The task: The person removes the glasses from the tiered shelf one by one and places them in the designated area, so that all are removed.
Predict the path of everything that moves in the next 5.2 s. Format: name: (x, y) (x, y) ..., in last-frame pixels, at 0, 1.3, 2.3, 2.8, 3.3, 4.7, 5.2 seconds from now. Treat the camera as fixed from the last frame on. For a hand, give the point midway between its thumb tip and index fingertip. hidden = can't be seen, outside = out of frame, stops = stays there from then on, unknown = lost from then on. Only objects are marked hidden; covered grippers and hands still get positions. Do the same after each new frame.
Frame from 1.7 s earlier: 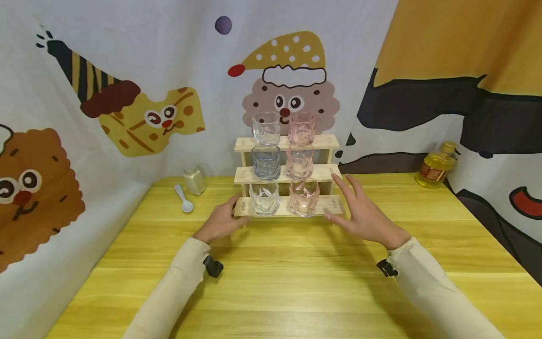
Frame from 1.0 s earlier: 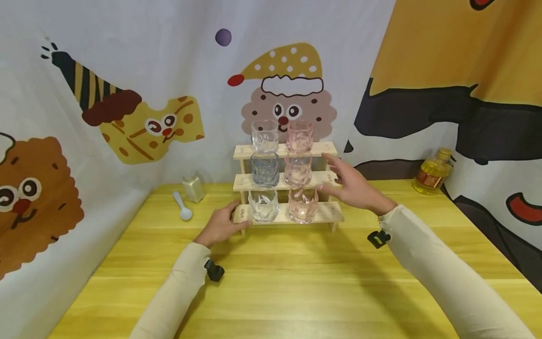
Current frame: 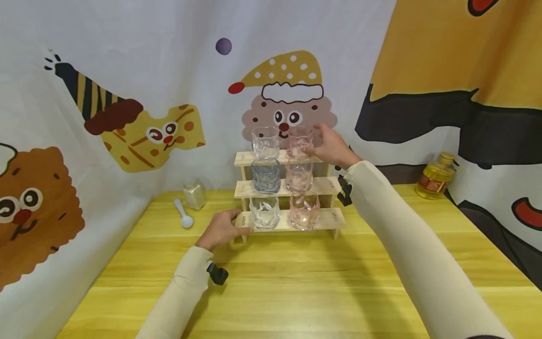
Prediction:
pink glass tumbler: (300, 143) (301, 142) (313, 140) (328, 137) (349, 144) (362, 185) (357, 194)
right hand: (310, 137) (304, 133) (313, 129) (331, 126) (352, 133) (363, 175) (360, 187)

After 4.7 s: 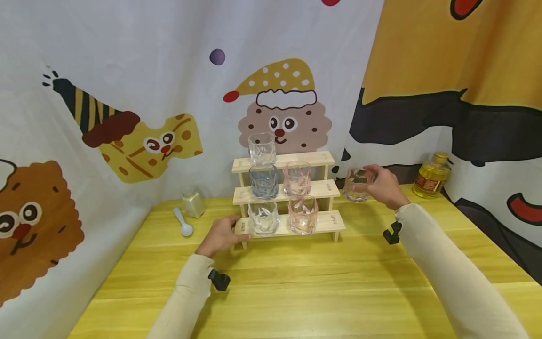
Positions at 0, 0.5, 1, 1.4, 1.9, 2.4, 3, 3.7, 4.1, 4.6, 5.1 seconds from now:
pink glass tumbler: (358, 186) (355, 195) (352, 198) stops
right hand: (359, 177) (357, 188) (353, 192) (350, 192) (349, 192) (355, 188) (347, 162) (314, 147) (292, 147) (275, 142) (266, 140)

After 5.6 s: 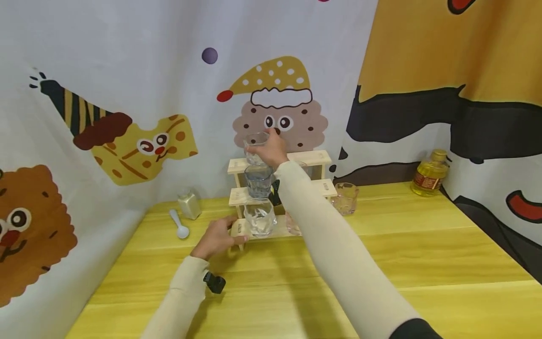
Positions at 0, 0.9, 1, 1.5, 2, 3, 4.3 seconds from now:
clear glass tumbler: (257, 149) (258, 140) (260, 138) (274, 128) (301, 129) (362, 161) (378, 191)
right hand: (256, 138) (257, 125) (258, 123) (273, 113) (301, 113) (365, 147) (384, 180)

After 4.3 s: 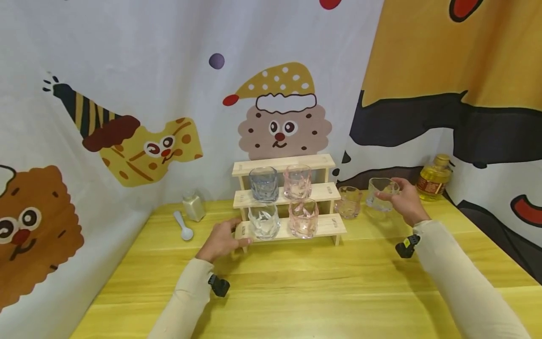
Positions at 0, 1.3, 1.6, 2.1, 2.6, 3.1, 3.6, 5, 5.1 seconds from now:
pink glass tumbler: (297, 183) (297, 183) (297, 183) (297, 183) (297, 183) (297, 183) (296, 182) (305, 181) (308, 180)
right hand: (387, 184) (381, 193) (380, 193) (377, 189) (355, 176) (320, 169) (305, 168) (306, 172) (309, 171)

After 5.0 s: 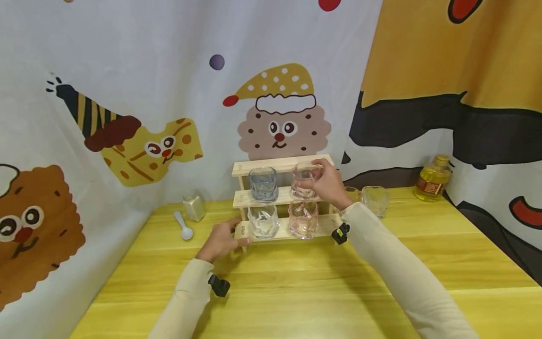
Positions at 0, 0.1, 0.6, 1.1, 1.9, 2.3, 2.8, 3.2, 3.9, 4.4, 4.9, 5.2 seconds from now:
pink glass tumbler: (305, 181) (308, 180) (322, 181) (341, 185) (366, 195) (379, 203) (390, 210) (400, 212) (407, 209) (402, 206) stops
right hand: (305, 172) (308, 171) (323, 171) (341, 175) (368, 185) (382, 193) (391, 200) (401, 202) (414, 199) stops

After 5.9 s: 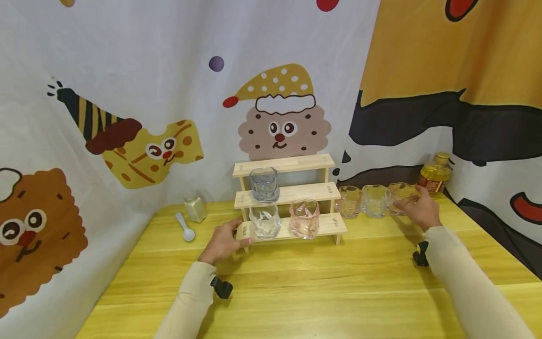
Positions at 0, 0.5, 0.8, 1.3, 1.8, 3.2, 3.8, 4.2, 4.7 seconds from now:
blue-gray glass tumbler: (264, 185) (264, 185) (264, 185) (264, 185) (264, 185) (266, 182) (281, 179) (311, 180) (348, 193)
right hand: (410, 194) (386, 178) (354, 176) (298, 181) (271, 178) (264, 173) (280, 168) (311, 170) (348, 183)

